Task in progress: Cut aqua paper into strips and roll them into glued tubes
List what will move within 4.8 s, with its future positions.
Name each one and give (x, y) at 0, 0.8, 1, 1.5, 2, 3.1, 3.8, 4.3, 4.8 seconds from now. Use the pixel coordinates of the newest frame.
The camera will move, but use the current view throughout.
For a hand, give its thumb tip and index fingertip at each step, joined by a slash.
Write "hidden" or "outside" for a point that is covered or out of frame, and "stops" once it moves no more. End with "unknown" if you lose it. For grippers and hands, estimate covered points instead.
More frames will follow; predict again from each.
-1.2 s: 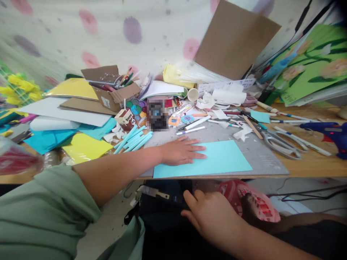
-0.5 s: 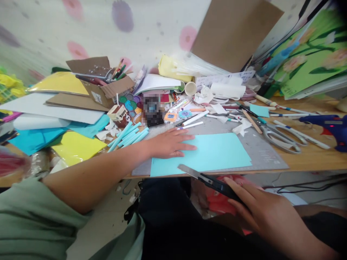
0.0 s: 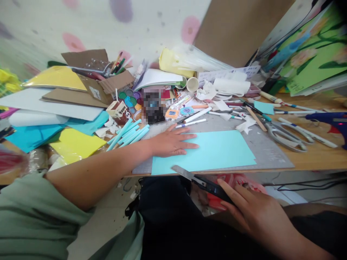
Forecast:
black utility knife: (208, 186) (188, 184) (184, 184) (181, 184) (182, 185) (242, 163) (216, 179) (193, 187) (190, 190)
right hand: (227, 200)/(219, 180) (203, 197)/(199, 180) (199, 197)/(195, 180) (195, 198)/(192, 181) (195, 197)/(192, 180) (260, 174)/(249, 158) (235, 193)/(220, 174) (216, 204)/(201, 184) (213, 206)/(198, 187)

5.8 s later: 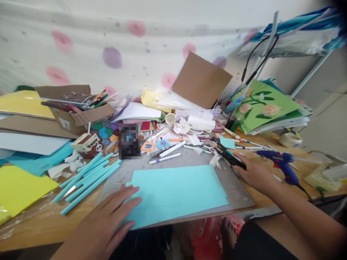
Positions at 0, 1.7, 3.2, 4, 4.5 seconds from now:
black utility knife: (228, 155) (225, 164) stops
aqua paper sheet: (178, 191) (214, 198) (203, 184) (203, 186) (200, 180)
left hand: (129, 221)/(141, 202) (197, 222)/(200, 196) (188, 206)/(196, 199) (189, 209)/(197, 197) (188, 218)/(193, 192)
right hand: (235, 161)/(230, 151) (229, 191)/(216, 188) (194, 168)/(189, 167) (213, 215)/(200, 205) (209, 210)/(198, 197)

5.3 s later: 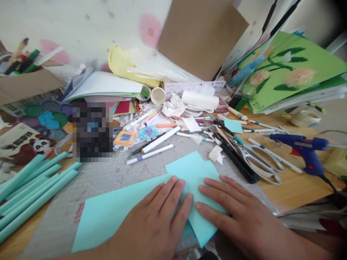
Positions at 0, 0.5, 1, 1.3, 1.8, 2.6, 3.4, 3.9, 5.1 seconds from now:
aqua paper sheet: (198, 188) (194, 185) (195, 185) (195, 185) (193, 185) (191, 183) (192, 181) (193, 181) (172, 144)
left hand: (178, 234)/(192, 199) (178, 237)/(188, 198) (178, 219)/(186, 197) (178, 217)/(185, 198) (178, 216)/(184, 196) outside/(197, 211) (167, 250)/(199, 222) (168, 253)/(199, 217) (141, 166)/(136, 164)
right hand: (219, 218)/(197, 209) (216, 213)/(194, 204) (213, 216)/(193, 205) (213, 217)/(193, 205) (215, 219)/(193, 204) outside/(199, 209) (236, 243)/(226, 197) outside/(205, 228) (230, 184)/(223, 157)

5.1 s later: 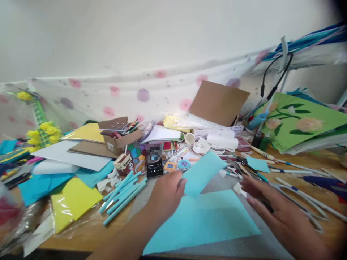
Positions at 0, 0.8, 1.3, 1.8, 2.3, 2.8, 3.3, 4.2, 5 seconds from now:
aqua paper sheet: (203, 172) (192, 167) stops
aqua paper sheet: (203, 219) (220, 230) outside (235, 232) (235, 237) (234, 233) (234, 236) (226, 225) (219, 205)
left hand: (187, 179)/(183, 179) (183, 223)/(198, 223) outside/(232, 245) outside/(222, 240) outside/(216, 229) (200, 244)/(213, 228) (210, 252)/(215, 228) (211, 238)/(215, 224) (209, 224)/(210, 208)

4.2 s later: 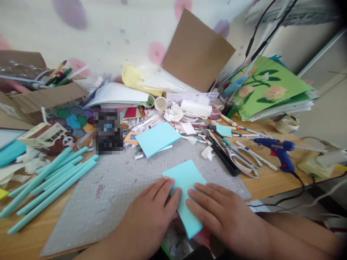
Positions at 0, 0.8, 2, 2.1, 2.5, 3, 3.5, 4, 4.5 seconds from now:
aqua paper sheet: (190, 194) (185, 175) (186, 177) (186, 177) (186, 176) (189, 176) (190, 179) (189, 180) (195, 179)
left hand: (174, 206)/(179, 192) (173, 192)/(176, 177) (177, 207)/(177, 178) (182, 215)/(177, 179) (182, 195)/(174, 176) (187, 202)/(176, 172) (182, 210)/(175, 173) (179, 211)/(175, 172) (206, 209)/(197, 161)
right hand: (200, 218)/(187, 204) (199, 192)/(183, 184) (194, 198)/(182, 185) (194, 199)/(182, 186) (193, 205)/(185, 187) (198, 239)/(186, 200) (210, 221)/(200, 196) (226, 216)/(212, 193) (225, 157)/(225, 149)

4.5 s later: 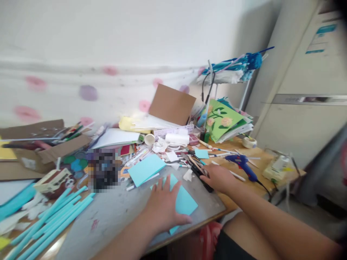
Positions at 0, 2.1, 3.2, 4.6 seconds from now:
black utility knife: (201, 176) (229, 224) (225, 223) (210, 242)
aqua paper sheet: (181, 201) (174, 211) (175, 208) (177, 208)
left hand: (190, 228)/(181, 184) (174, 240)/(182, 199) (170, 246)/(184, 202) (179, 219)/(188, 210)
right hand: (204, 177)/(204, 170) (240, 231)/(233, 222) (234, 231)/(231, 226) (227, 257)/(220, 243)

